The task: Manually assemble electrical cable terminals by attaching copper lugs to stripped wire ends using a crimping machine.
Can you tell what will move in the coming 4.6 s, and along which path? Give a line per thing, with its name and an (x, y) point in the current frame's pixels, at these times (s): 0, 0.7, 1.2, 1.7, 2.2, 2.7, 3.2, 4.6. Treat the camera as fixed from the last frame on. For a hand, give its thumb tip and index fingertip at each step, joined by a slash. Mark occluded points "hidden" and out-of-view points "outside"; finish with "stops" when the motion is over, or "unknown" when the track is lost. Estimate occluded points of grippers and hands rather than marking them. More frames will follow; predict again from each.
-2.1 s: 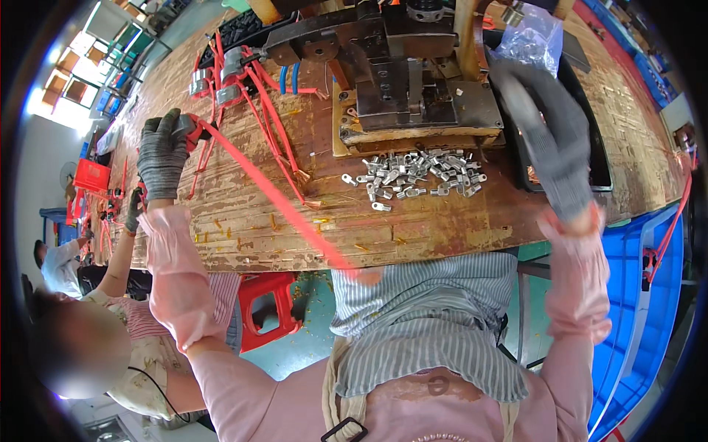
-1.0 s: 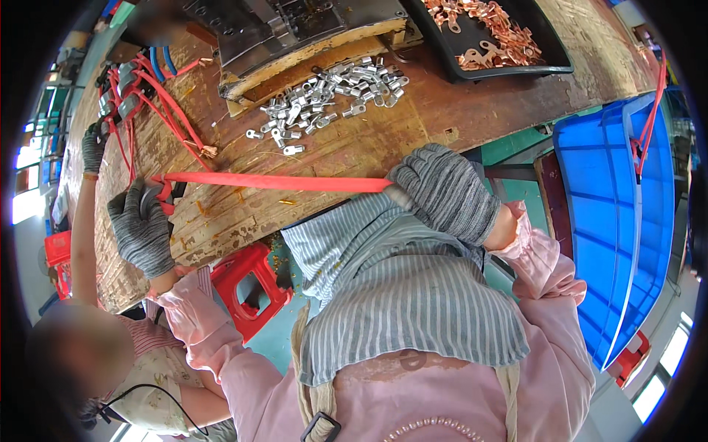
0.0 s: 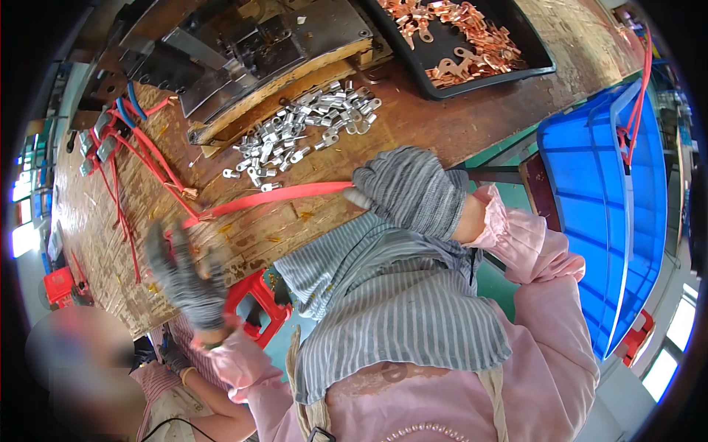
red cable with grey and red switch: (265, 198) (249, 192) (237, 201) (239, 203) (229, 214) (255, 199) (219, 204) (131, 160)
copper ring lug: hidden hidden (391, 130) (371, 149) (366, 172) (369, 159) (372, 139) (243, 50)
left hand: (207, 246)/(181, 218) (345, 153)/(355, 130) (346, 163)/(342, 137) (349, 166)/(341, 148) (351, 175)/(353, 161) (176, 251)/(148, 246) (130, 285)/(115, 283) (62, 245)/(53, 248)
right hand: (352, 196)/(369, 185) (440, 71)/(425, 58) (403, 128)/(389, 116) (383, 144)/(369, 139) (379, 174)/(375, 158) (382, 155)/(379, 144) (388, 133)/(380, 124) (253, 33)/(247, 35)

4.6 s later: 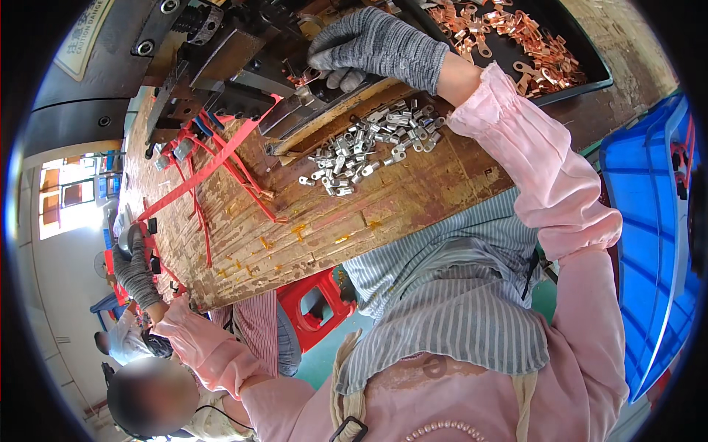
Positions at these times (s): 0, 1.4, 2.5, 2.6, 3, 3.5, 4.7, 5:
red cable with grey and red switch: (210, 167) (212, 172) (290, 182) (266, 190) (271, 195) (269, 199) (262, 209) (285, 191)
copper ring lug: (308, 76) (311, 72) (382, 138) (388, 136) (375, 152) (367, 154) (358, 148) (371, 140)
left hand: (136, 231)/(125, 233) (141, 241)/(136, 235) (254, 216)/(229, 206) (343, 188)/(325, 161) (352, 175)/(349, 157) (349, 176)/(349, 156) (338, 169)/(339, 148) (239, 194)/(200, 180)
right hand: (314, 61)/(309, 62) (433, 51)/(416, 42) (399, 140)/(406, 132) (400, 141)/(408, 134) (386, 153)/(386, 148) (378, 157)/(380, 147) (371, 146)/(377, 139) (384, 141)/(388, 134)

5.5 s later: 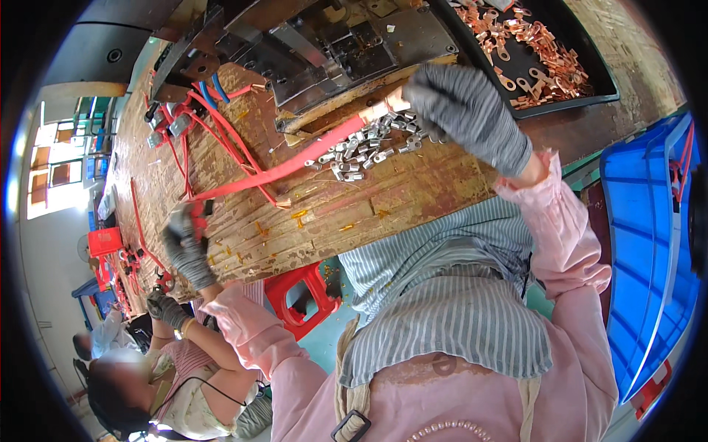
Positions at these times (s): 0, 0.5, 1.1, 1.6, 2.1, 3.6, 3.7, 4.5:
red cable with grey and red switch: (282, 170) (204, 143) (207, 155) (212, 150) (209, 155) (317, 199) (316, 197) (326, 205)
copper ring lug: (397, 101) (331, 56) (320, 62) (322, 62) (322, 60) (439, 236) stops
left hand: (186, 219)/(179, 217) (109, 195)/(99, 200) (117, 194)/(107, 198) (119, 189)/(107, 195) (119, 194)/(105, 195) (203, 189)/(195, 184) (204, 189)/(196, 184) (428, 237)/(410, 225)
right hand: (411, 93)/(413, 102) (340, 41)/(348, 58) outside outside outside (435, 244)/(426, 243) (434, 246)/(427, 245) (449, 235)/(444, 233)

